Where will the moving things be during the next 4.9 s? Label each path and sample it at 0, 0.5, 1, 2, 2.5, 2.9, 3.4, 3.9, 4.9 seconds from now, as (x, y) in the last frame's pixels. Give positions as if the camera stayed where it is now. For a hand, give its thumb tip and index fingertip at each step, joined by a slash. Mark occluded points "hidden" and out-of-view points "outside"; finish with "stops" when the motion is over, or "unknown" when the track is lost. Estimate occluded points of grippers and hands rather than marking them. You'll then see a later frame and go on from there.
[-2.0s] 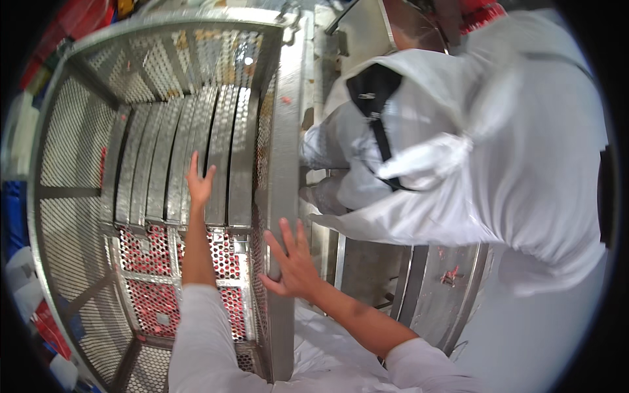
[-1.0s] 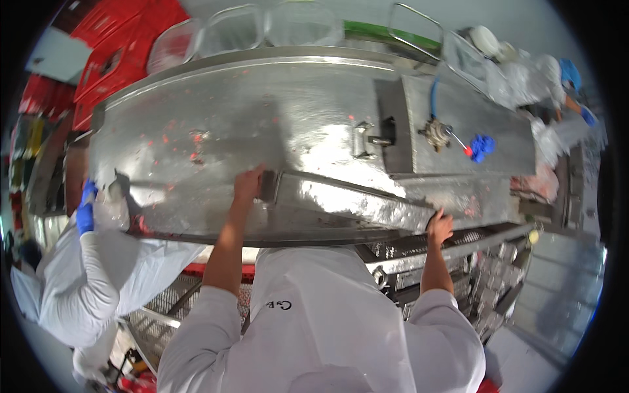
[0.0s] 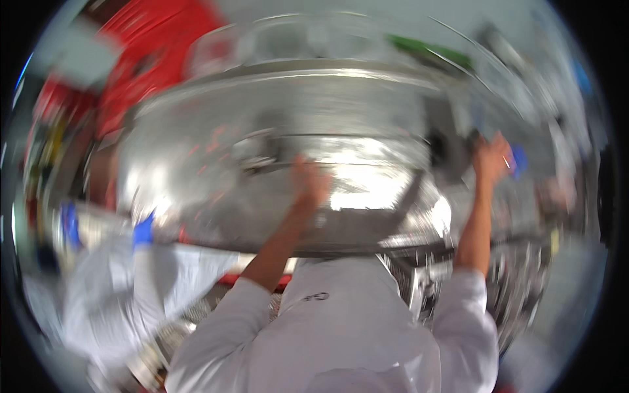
long steel ham mold: (344, 150) (344, 150) (344, 150) (344, 150) (344, 150) (344, 150) (311, 155) (247, 136) (237, 335)
long steel ham mold: hidden hidden hidden (521, 294) (447, 208) (412, 214) (412, 220) (412, 220) hidden
valve lever with red knob: (503, 157) (482, 139) (489, 144) (494, 148) stops
left hand: (322, 172)/(308, 157) (469, 136)/(468, 121) (474, 134)/(479, 126) (500, 248)/(503, 240) (411, 196)/(417, 204) (328, 194)/(322, 202) (230, 153)/(218, 149) (176, 114)/(167, 112) (272, 356)/(263, 361)
right hand: (473, 141)/(484, 138) (450, 267)/(456, 270) (414, 313)/(412, 312) (552, 358)/(551, 354) (413, 224)/(411, 229) (349, 221)/(355, 221) (345, 170)/(344, 131) (312, 162)/(313, 117) (241, 347)/(214, 348)

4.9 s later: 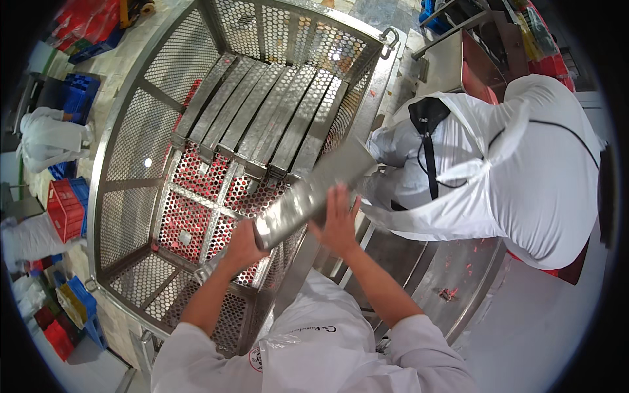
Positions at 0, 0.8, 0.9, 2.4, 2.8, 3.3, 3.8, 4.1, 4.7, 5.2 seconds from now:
long steel ham mold: (308, 198) (324, 127) (326, 127) hidden hidden hidden hidden hidden hidden hidden
long steel ham mold: hidden hidden hidden (381, 345) (415, 342) (412, 346) (417, 344) stops
long steel ham mold: hidden hidden hidden hidden hidden hidden hidden outside (250, 368) outside
left hand: (269, 252)/(254, 222) (324, 138)/(315, 131) (324, 137)/(318, 131) (440, 330)/(436, 326) (445, 314)/(459, 303) (434, 321)/(448, 312) (409, 378)/(417, 373) outside outside outside
right hand: (309, 224)/(332, 189) (315, 188)/(335, 159) (315, 187)/(336, 158) (339, 386)/(326, 377) (398, 380)/(389, 379) (395, 381)/(390, 381) outside outside (264, 333)/(265, 332) outside

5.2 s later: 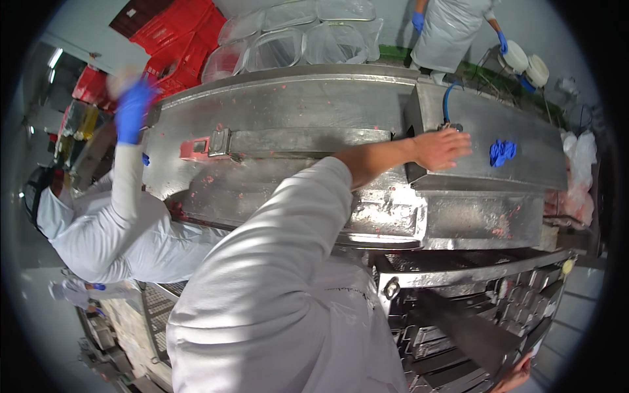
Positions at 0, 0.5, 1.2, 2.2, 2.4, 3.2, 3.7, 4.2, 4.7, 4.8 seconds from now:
long steel ham mold: (305, 142) (305, 142) (305, 142) (271, 146) (231, 151) (202, 328) (210, 337) (206, 332) hidden hidden
long steel ham mold: (470, 332) (504, 319) (371, 219) (347, 217) stops
left hand: (447, 162)/(460, 146) (511, 202)/(507, 214) (335, 191)/(347, 206) (205, 139)/(205, 147) (179, 149)/(180, 156) (241, 346)/(226, 347) (228, 337)/(222, 344) (214, 325)/(208, 326) (197, 272)/(195, 266) (272, 220)/(271, 214)
right hand: (534, 341)/(533, 342) (549, 338)/(553, 343) (278, 244)/(292, 235) (298, 162)/(298, 124) (282, 167)/(278, 136) (214, 327)/(200, 332) (204, 321)/(193, 318) (206, 326)/(198, 320) (238, 307)/(233, 303) (280, 281)/(276, 272)

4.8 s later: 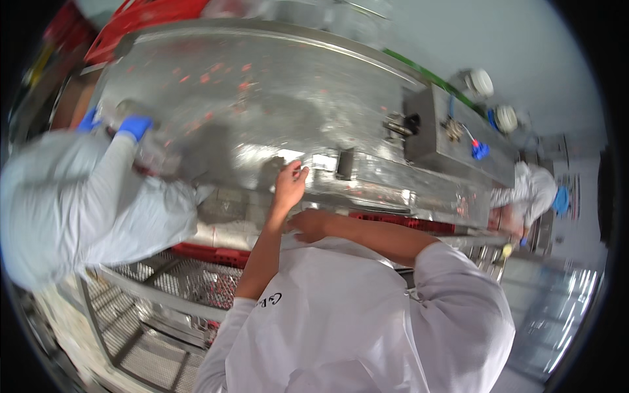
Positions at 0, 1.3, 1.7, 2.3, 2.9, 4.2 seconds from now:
long steel ham mold: (408, 182) (335, 110) stops
long steel ham mold: hidden hidden hidden hidden (458, 309) (416, 174)
valve lever with red knob: (470, 136) (470, 136) (457, 137) (477, 136) stops
left hand: (307, 168)/(299, 162) (284, 96)/(265, 74) (369, 103)/(365, 83) (460, 132)/(462, 125) (447, 129)/(445, 113) (354, 142)/(349, 148)
right hand: (298, 239)/(290, 230) (402, 122)/(409, 126) (437, 125)/(450, 133) (377, 290)/(375, 292) (508, 321)/(501, 327) (373, 177)/(377, 176)

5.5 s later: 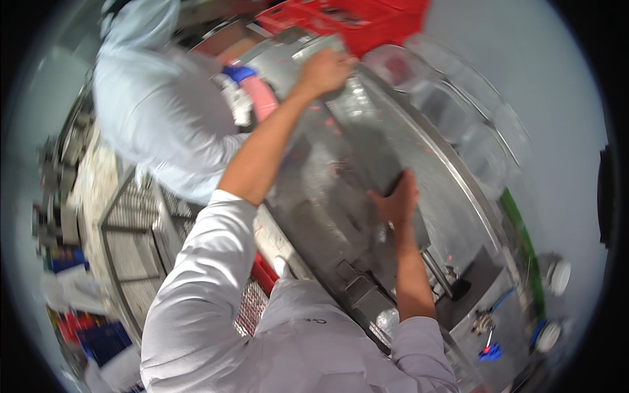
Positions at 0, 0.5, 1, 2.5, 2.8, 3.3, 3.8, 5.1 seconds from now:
long steel ham mold: (371, 147) (241, 282) (178, 244) hidden hidden hidden hidden hidden
long steel ham mold: (383, 316) hidden hidden (405, 345) (401, 316) (400, 239) (402, 222) (395, 216)
left hand: (353, 64)/(346, 69) (160, 277)/(149, 262) (188, 276)/(176, 271) (364, 271)/(357, 270) (384, 236)/(372, 242) (372, 177)/(362, 149) (370, 189)/(371, 158) (481, 321)/(493, 316)
right hand: (377, 194)/(409, 171) (268, 282)/(254, 253) (175, 240)/(165, 225) (359, 324)/(363, 314) (431, 360)/(428, 367) (442, 292)/(438, 299) (474, 296)/(484, 299) (332, 383)/(324, 384)

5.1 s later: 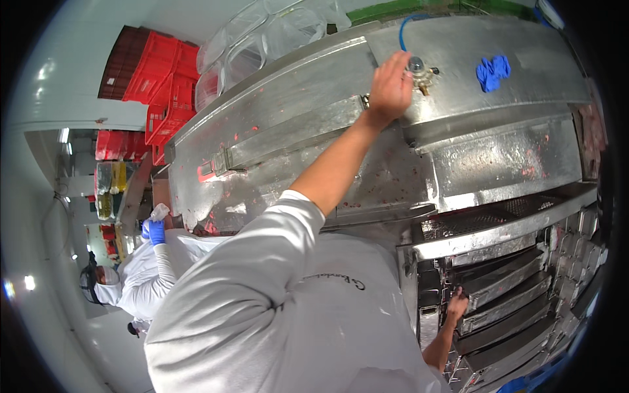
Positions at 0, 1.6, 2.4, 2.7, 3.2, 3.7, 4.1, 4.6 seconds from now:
long steel ham mold: (290, 136) (290, 136) (284, 140) (253, 137) (229, 208) (261, 294) (264, 314) (265, 305)
long steel ham mold: (503, 280) (379, 183) (356, 192) (356, 192) (356, 192) hidden hidden hidden
valve lever with red knob: (406, 67) (441, 67) (441, 67) (441, 67) hidden hidden hidden hidden
left hand: (410, 76)/(408, 57) (307, 183)/(308, 188) (225, 145)/(226, 148) (197, 140)/(202, 143) (166, 246)/(175, 251) (277, 329)/(262, 329) (275, 322)/(277, 327) (269, 305)/(266, 312)
right hand: (461, 287)/(459, 294) (316, 220)/(327, 215) (299, 147)/(291, 114) (282, 148)/(270, 112) (272, 183)/(247, 160) (261, 314)/(256, 320) (244, 306)/(236, 306) (244, 308)/(239, 305)

